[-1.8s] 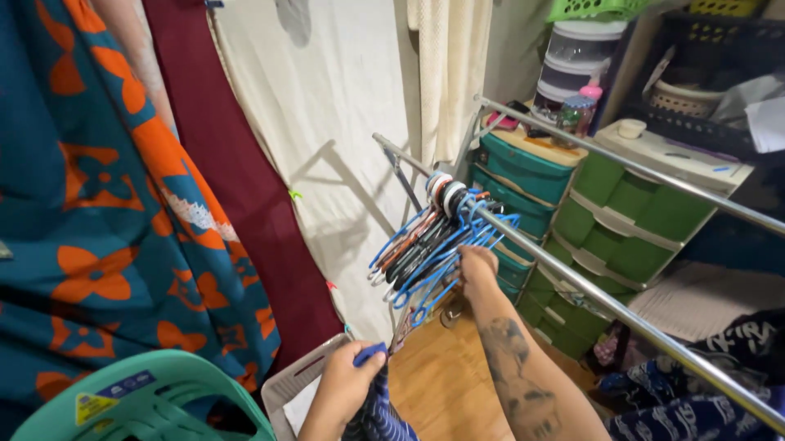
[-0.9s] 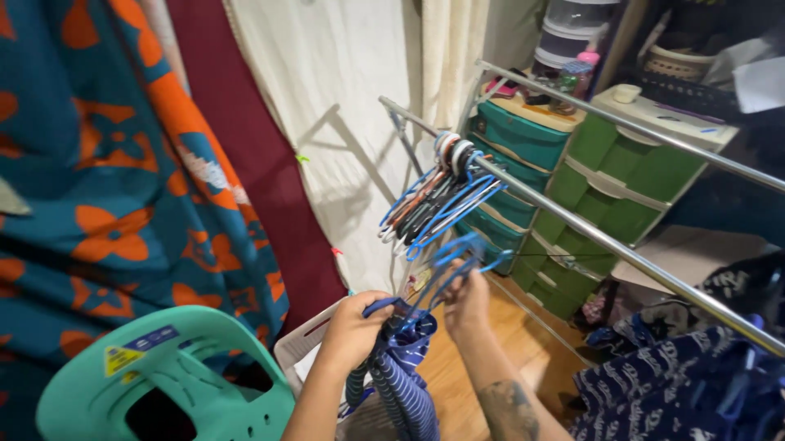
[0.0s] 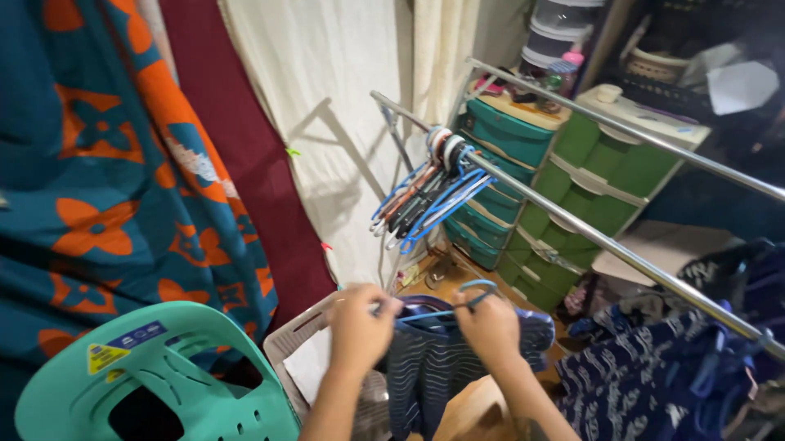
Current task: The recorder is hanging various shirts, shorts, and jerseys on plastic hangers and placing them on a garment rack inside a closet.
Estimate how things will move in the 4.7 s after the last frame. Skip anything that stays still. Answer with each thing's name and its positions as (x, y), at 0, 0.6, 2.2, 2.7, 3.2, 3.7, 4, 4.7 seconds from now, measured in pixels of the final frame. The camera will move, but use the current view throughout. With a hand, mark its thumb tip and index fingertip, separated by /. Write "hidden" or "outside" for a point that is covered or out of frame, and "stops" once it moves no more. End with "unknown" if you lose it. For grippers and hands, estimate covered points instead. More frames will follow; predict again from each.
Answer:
navy striped shirt: (435, 361) (454, 355) (639, 278) (651, 267) (640, 290) stops
blue plastic hanger: (442, 312) (477, 306) (692, 243) (705, 237) (715, 233) stops
left hand: (391, 297)/(379, 299) (411, 307)/(412, 299) unknown
right hand: (460, 291)/(468, 306) (527, 312)/(535, 270) (673, 271)/(683, 276) (693, 259)/(703, 266) (639, 319)/(677, 323) outside unknown

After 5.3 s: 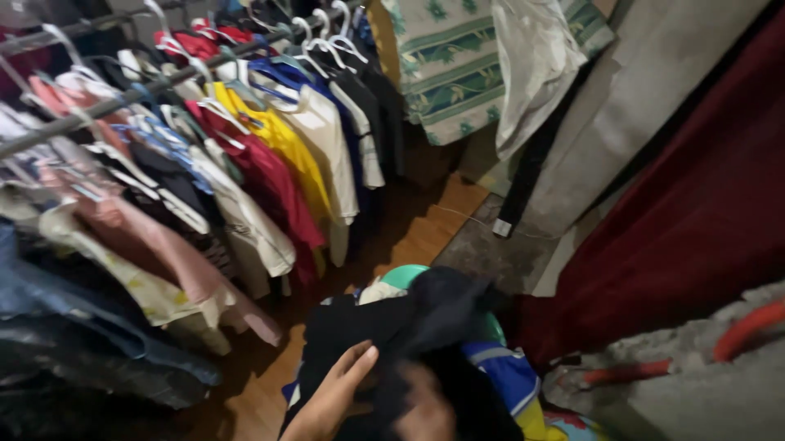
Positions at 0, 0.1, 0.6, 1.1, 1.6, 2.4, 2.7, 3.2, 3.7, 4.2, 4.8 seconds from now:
black shirt with olive print: (429, 343) (410, 364) (264, 429) outside outside outside outside outside outside outside outside
left hand: (372, 353)/(371, 348) (361, 362)/(362, 351) (165, 411)/(188, 386) outside unknown
right hand: (413, 392)/(413, 365) (352, 438)/(348, 409) (278, 423)/(290, 362) outside outside outside outside outside outside outside outside

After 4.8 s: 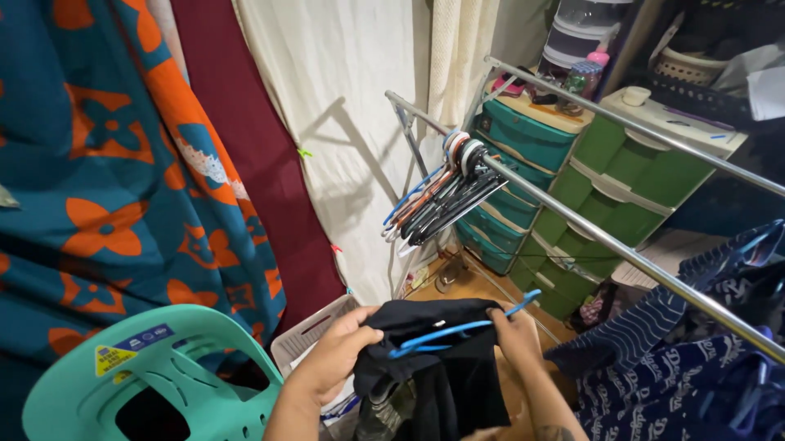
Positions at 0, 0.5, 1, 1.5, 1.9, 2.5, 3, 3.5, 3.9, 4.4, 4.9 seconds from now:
black shirt with olive print: (423, 374) (429, 371) (438, 371) (450, 373) (473, 405) (480, 414) outside outside (562, 431) (598, 398) (576, 437)
blue plastic hanger: (456, 331) (476, 334) (471, 330) (483, 344) (467, 351) (553, 374) (568, 400) (597, 430) (681, 408) (659, 337) (678, 330)
left hand: (378, 337)/(393, 317) (385, 321)/(394, 313) (394, 314)/(402, 307) (425, 324)/(425, 312) (468, 364)/(464, 352) (434, 361)/(447, 392) (448, 400)/(451, 355) (532, 396)/(540, 363) (642, 355)/(655, 323) (569, 348)/(554, 299) (499, 420)/(492, 381)
right hand: (492, 310)/(490, 306) (507, 316)/(511, 301) (517, 319)/(524, 303) (507, 335)/(533, 310) (472, 362)/(472, 337) (572, 367)/(567, 346) (554, 397)/(574, 385) outside/(611, 434) outside (642, 413)/(649, 418) (621, 409)/(655, 413)

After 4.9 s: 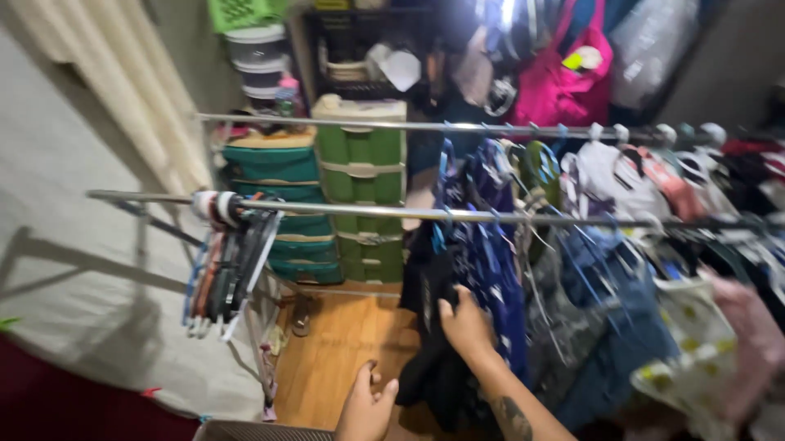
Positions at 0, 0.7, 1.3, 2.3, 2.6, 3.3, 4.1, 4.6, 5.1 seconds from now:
black shirt with checkered print: hidden outside outside outside outside (334, 412) (262, 398) (270, 419) outside
black plastic hanger: hidden hidden hidden hidden hidden hidden (253, 241) (334, 330) (229, 384)
left hand: (392, 380)/(371, 358) outside outside outside outside outside/(225, 439) (203, 369)/(201, 374) (204, 368)/(202, 369) (186, 397)/(194, 389)
right hand: (444, 301)/(459, 287) outside outside outside outside (355, 320)/(343, 315) (255, 235)/(258, 241) (356, 309)/(353, 338) (270, 343)/(274, 369)

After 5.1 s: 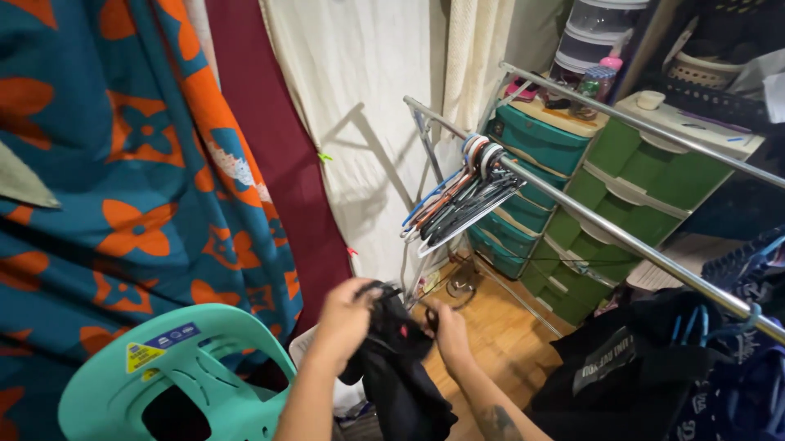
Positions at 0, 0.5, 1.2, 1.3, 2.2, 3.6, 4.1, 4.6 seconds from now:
black shirt with checkered print: (399, 374) (438, 377) (461, 379) (462, 373) (483, 393) (650, 250) (664, 251) (691, 246)
black plastic hanger: (402, 306) (457, 304) (503, 299) (510, 296) (477, 289) (712, 195) (736, 199) (729, 203)
left hand: (378, 293)/(384, 291) (375, 305)/(363, 309) (395, 310)/(395, 297) (395, 299)/(398, 285) (408, 283)/(421, 273) unknown
right hand: (443, 300)/(433, 321) (474, 295)/(488, 320) (525, 278)/(536, 312) (535, 279)/(545, 312) (614, 402)/(620, 384) (666, 259)/(673, 262) (693, 241)/(707, 245) (627, 262)/(679, 266)

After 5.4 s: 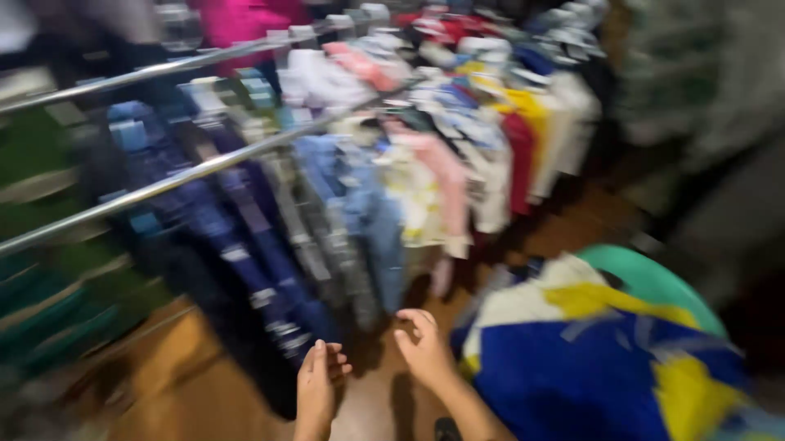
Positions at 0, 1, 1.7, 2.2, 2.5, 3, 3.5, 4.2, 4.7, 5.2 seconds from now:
blue basketball jersey: (589, 374) (615, 340) (654, 266) (572, 320) (474, 403) outside outside outside outside outside
left hand: (321, 344)/(341, 350) (570, 346)/(565, 354) (570, 330)/(562, 307) (440, 316)/(445, 320) (400, 349)/(406, 341) outside outside outside outside outside
right hand: (400, 332)/(402, 314) (708, 349)/(719, 349) (657, 240)/(622, 237) (510, 270)/(471, 245) (415, 282)/(400, 279) (268, 402)/(252, 421) outside outside outside outside

